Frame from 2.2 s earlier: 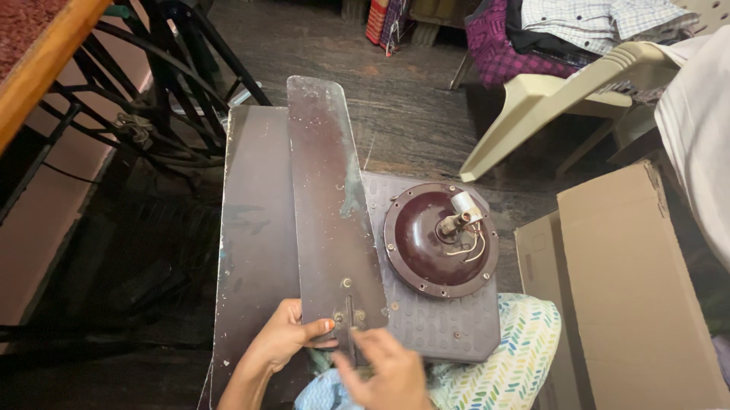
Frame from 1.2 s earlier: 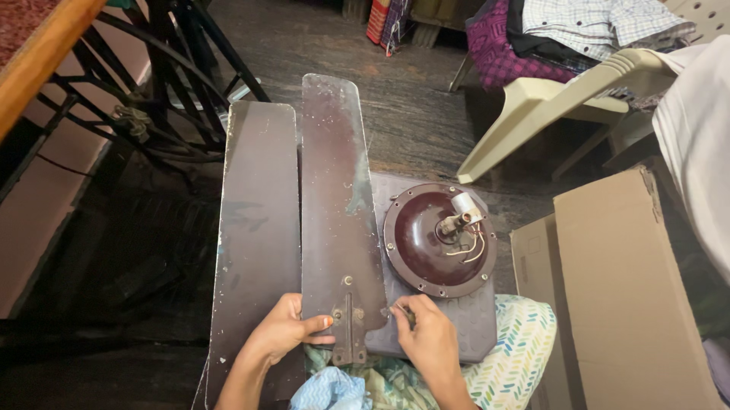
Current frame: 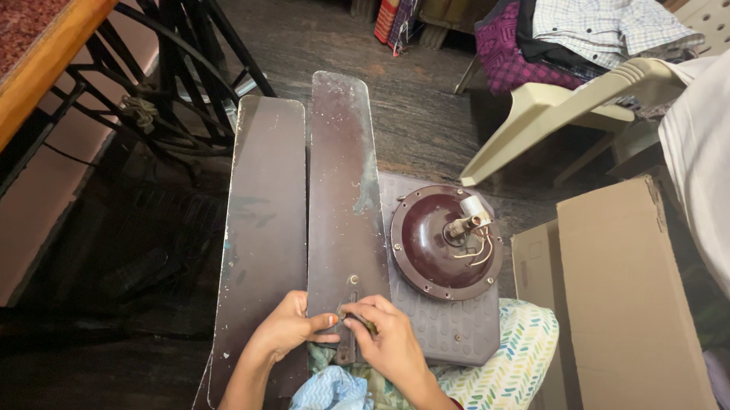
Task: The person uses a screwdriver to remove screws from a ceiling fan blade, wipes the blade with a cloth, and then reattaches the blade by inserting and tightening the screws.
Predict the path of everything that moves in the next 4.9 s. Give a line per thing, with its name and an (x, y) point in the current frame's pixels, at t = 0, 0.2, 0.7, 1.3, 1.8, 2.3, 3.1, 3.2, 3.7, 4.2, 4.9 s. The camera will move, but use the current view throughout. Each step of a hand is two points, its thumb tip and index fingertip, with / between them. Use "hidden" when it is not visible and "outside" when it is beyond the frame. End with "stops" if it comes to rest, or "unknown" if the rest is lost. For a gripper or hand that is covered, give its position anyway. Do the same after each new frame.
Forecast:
small yellow-handled screwdriver: (365, 322) (365, 323) (367, 322) (373, 322) (491, 348) (473, 339) (361, 320) stops
small metal nut: (457, 337) (457, 337) (457, 337) (457, 337) (457, 337) (453, 327) (341, 311) (341, 310) (340, 310) (338, 309) (334, 310)
right hand: (349, 321)/(344, 307) (351, 321)/(345, 309) (351, 321)/(348, 308) (356, 322)/(356, 307) (474, 344)/(477, 331) (454, 334)/(458, 323) (350, 319)/(344, 307) (348, 318)/(344, 307) (349, 320)/(343, 309) (349, 319)/(342, 307) (343, 321)/(338, 308)

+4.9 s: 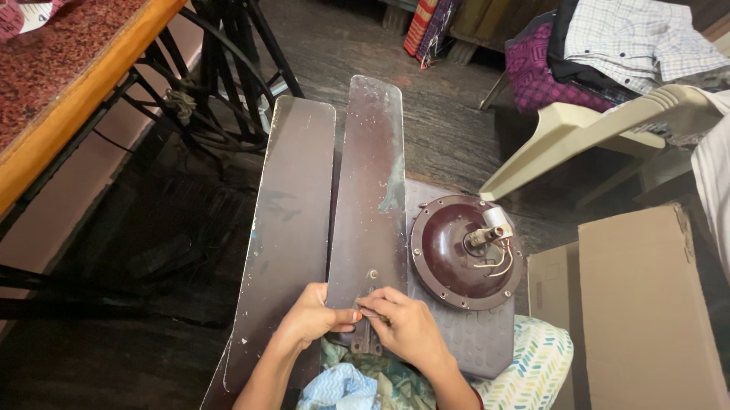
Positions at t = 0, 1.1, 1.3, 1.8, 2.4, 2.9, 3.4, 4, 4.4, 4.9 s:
right hand: (366, 313)/(361, 301) (383, 313)/(365, 276) (379, 311)/(371, 278) (385, 316)/(374, 272) (388, 321)/(375, 272) (388, 320)/(377, 271) (385, 320)/(375, 271) (382, 323)/(369, 273) stops

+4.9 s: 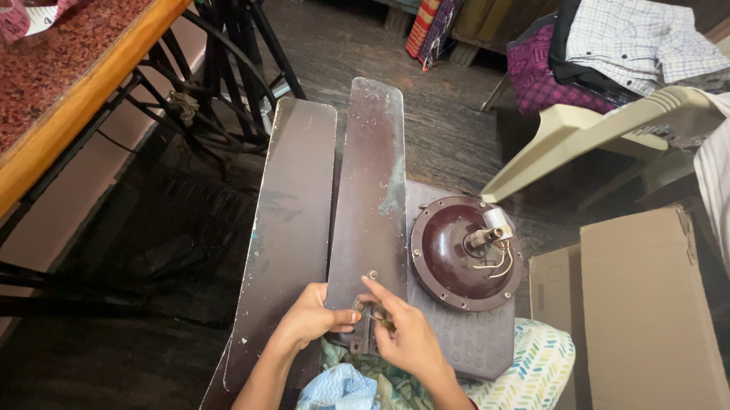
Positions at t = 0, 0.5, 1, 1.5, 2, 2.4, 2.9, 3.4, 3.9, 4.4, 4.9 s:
brown fan blade with metal bracket: (371, 208) (371, 208) (372, 208) (372, 209) (372, 208) (372, 208) (374, 208) (387, 202) (409, 218) (389, 221) (381, 222)
small yellow-handled screwdriver: (384, 323) (384, 323) (384, 323) (383, 321) (378, 312) (378, 312) (417, 312) (423, 308) (420, 312) (437, 311) (449, 329)
left hand: (357, 315)/(358, 303) (357, 313)/(358, 301) (358, 314)/(358, 303) (357, 314)/(359, 302) (357, 314)/(359, 303) (357, 314)/(359, 302) (360, 314)/(360, 303) (359, 306)/(362, 295) (376, 349)/(382, 304) (355, 321)/(310, 263) (359, 307)/(359, 261)
right hand: (380, 323)/(368, 277) (382, 323)/(366, 277) (380, 323)/(367, 277) (375, 321)/(363, 276) (366, 310)/(363, 275) (365, 309)/(367, 278) (400, 298)/(404, 279) (404, 289)/(394, 282) (401, 286)/(397, 265) (419, 298)/(406, 274) (440, 306)/(443, 292)

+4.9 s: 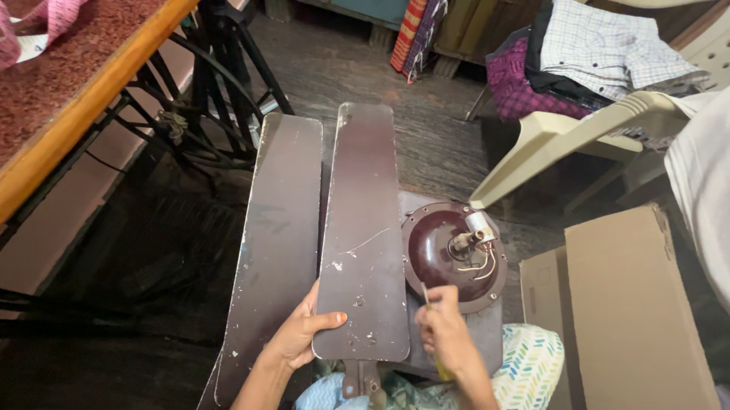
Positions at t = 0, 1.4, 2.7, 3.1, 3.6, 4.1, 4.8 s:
brown fan blade with metal bracket: (364, 233) (347, 229) stops
small yellow-handled screwdriver: (436, 336) (370, 299) (362, 293) (365, 295) (364, 292) (356, 294) (357, 292)
left hand: (345, 319)/(344, 273) (331, 309)/(320, 276) (334, 279)/(330, 275) stops
right hand: (425, 314)/(429, 299) (393, 307)/(370, 295) (384, 301)/(387, 297) (376, 298)/(368, 301) (393, 300)/(377, 291) (378, 299)/(364, 285) (375, 300)/(372, 296)

